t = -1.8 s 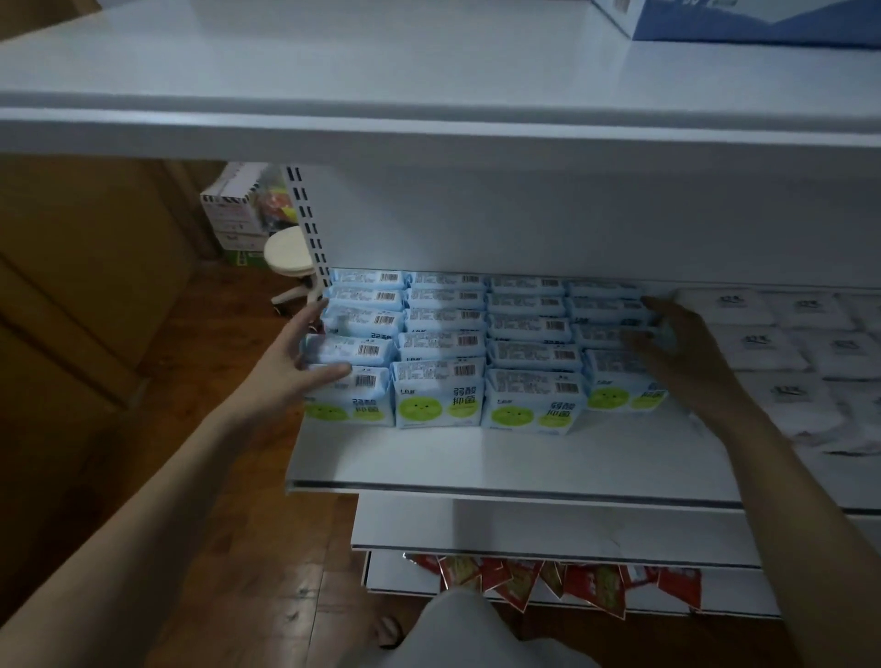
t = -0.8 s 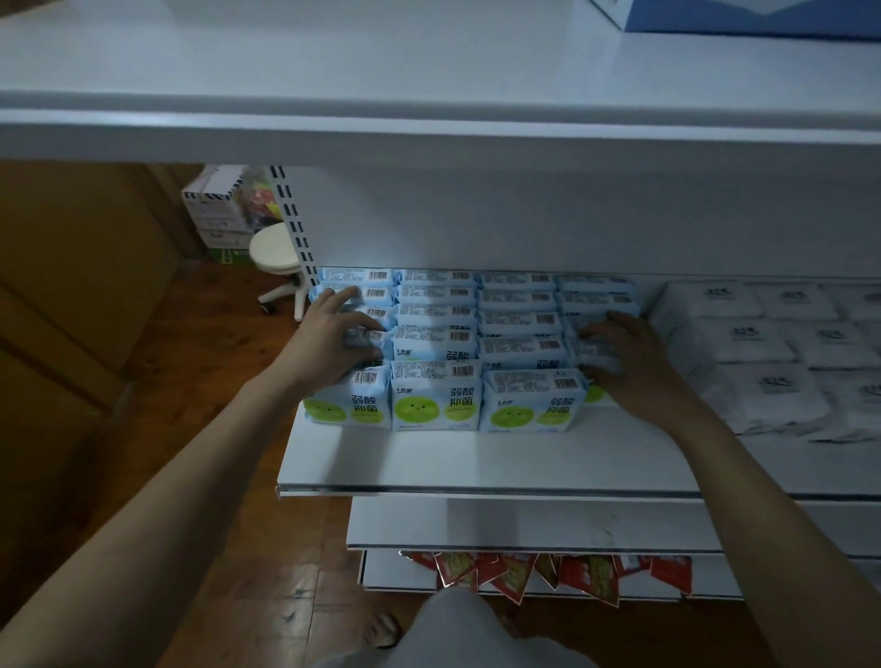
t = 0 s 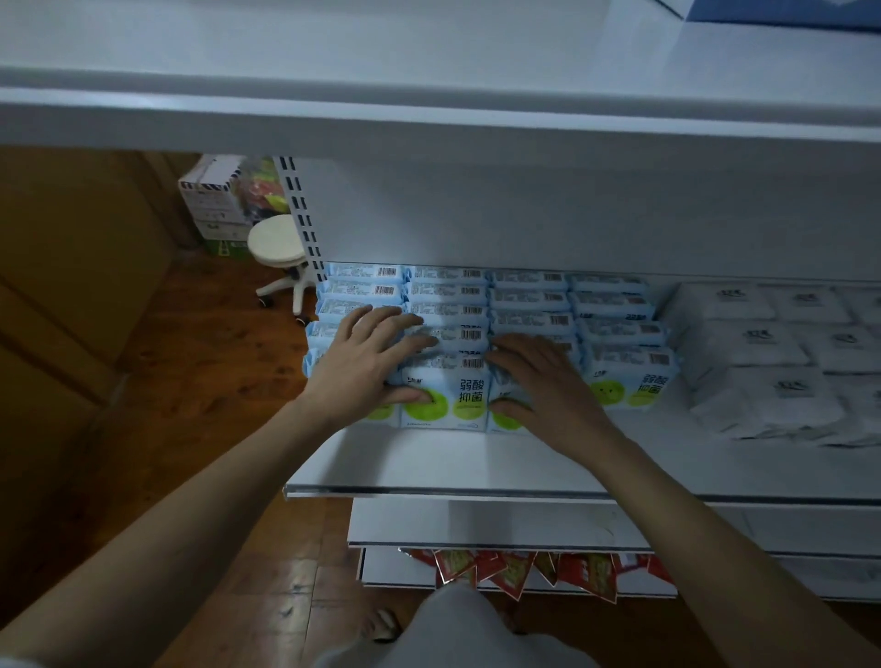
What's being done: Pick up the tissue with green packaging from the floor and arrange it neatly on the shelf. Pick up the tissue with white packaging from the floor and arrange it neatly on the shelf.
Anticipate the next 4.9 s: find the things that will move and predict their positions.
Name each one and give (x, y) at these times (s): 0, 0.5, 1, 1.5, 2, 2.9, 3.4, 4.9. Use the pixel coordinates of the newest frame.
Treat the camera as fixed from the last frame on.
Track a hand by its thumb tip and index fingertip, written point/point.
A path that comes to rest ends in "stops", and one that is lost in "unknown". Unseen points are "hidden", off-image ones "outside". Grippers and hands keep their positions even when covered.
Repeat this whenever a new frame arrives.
blue and green tissue pack: (445, 391) (442, 390) (438, 392) (426, 393) stops
white tissue pack: (779, 399) (779, 399) (779, 399) (781, 405) (782, 411) (733, 389) (746, 389) (771, 399)
left hand: (431, 393)/(428, 336) (436, 405)/(439, 328) (463, 409)/(457, 323) (771, 447)/(694, 390) (851, 459)/(764, 387) (759, 295)/(725, 304) (773, 432)/(754, 325) (868, 428)/(816, 327)
right hand: (492, 401)/(488, 353) (473, 409)/(480, 348) (496, 377)/(498, 337) (782, 430)/(793, 448) (829, 445)/(849, 401) (736, 413)/(741, 313) (764, 422)/(760, 321) outside/(832, 331)

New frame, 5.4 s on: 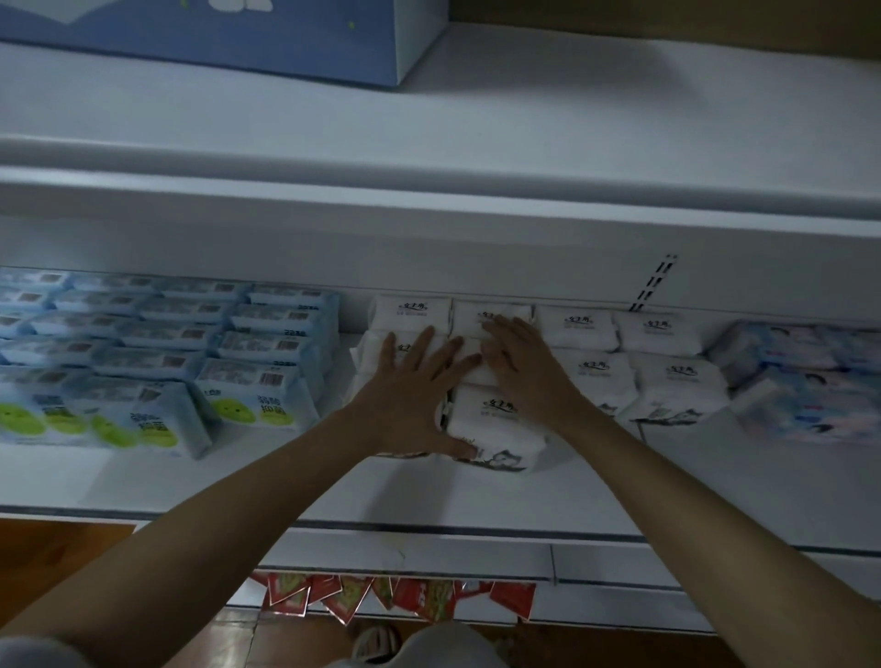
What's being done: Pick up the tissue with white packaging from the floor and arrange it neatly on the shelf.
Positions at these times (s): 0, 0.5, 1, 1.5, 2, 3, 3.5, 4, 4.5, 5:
left hand: (477, 450)/(475, 347) (475, 450)/(475, 349) (477, 454)/(474, 349) (581, 409)/(557, 311) (571, 404)/(558, 314) (431, 282)/(385, 283) unknown
right hand: (489, 342)/(486, 321) (478, 358)/(481, 332) (485, 376)/(483, 344) (576, 420)/(585, 313) (558, 419)/(565, 318) (679, 324)/(696, 328) (643, 326)/(652, 342) (651, 324)/(689, 317) (540, 385)/(532, 338) (455, 460)/(471, 357)

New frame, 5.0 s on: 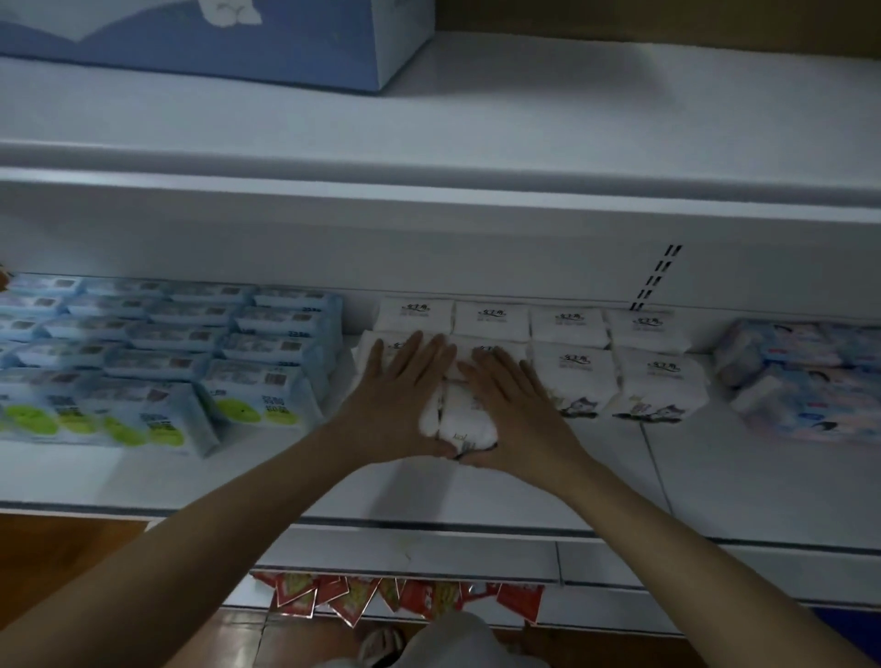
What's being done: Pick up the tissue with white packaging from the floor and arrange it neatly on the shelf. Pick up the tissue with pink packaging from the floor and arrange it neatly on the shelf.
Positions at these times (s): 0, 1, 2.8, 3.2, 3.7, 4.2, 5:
white tissue pack: (399, 417) (382, 428) hidden hidden hidden hidden hidden
pink and blue tissue pack: (796, 402) (796, 402) (763, 388) (778, 402) (769, 396) (777, 397) (785, 399)
pink and blue tissue pack: hidden (871, 404) (871, 404) (866, 404) (855, 399) (877, 404) outside
left hand: (458, 454)/(447, 347) (551, 382)/(525, 359) (800, 418)/(764, 327) (866, 441)/(830, 338) outside/(830, 344) outside (860, 327)/(775, 314)
right hand: (450, 459)/(465, 358) (611, 389)/(615, 404) (801, 428)/(796, 335) outside (877, 445)/(847, 354) outside outside

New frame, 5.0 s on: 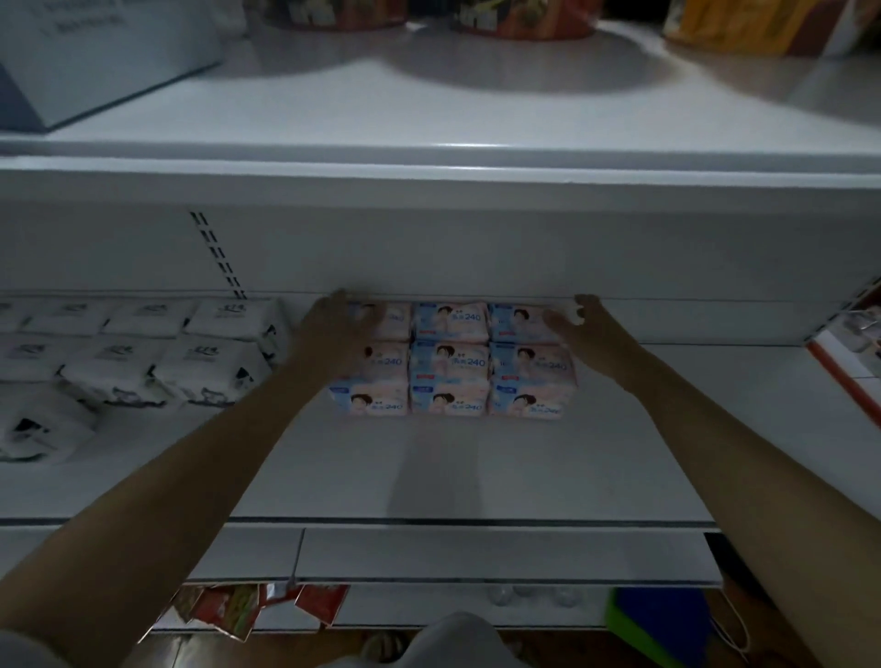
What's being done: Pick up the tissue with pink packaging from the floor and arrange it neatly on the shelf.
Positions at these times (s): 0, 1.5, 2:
left hand: (383, 302)/(348, 295) (437, 413)/(420, 328) (438, 402)/(430, 321)
right hand: (542, 313)/(575, 298) (450, 407)/(479, 329) (456, 394)/(482, 325)

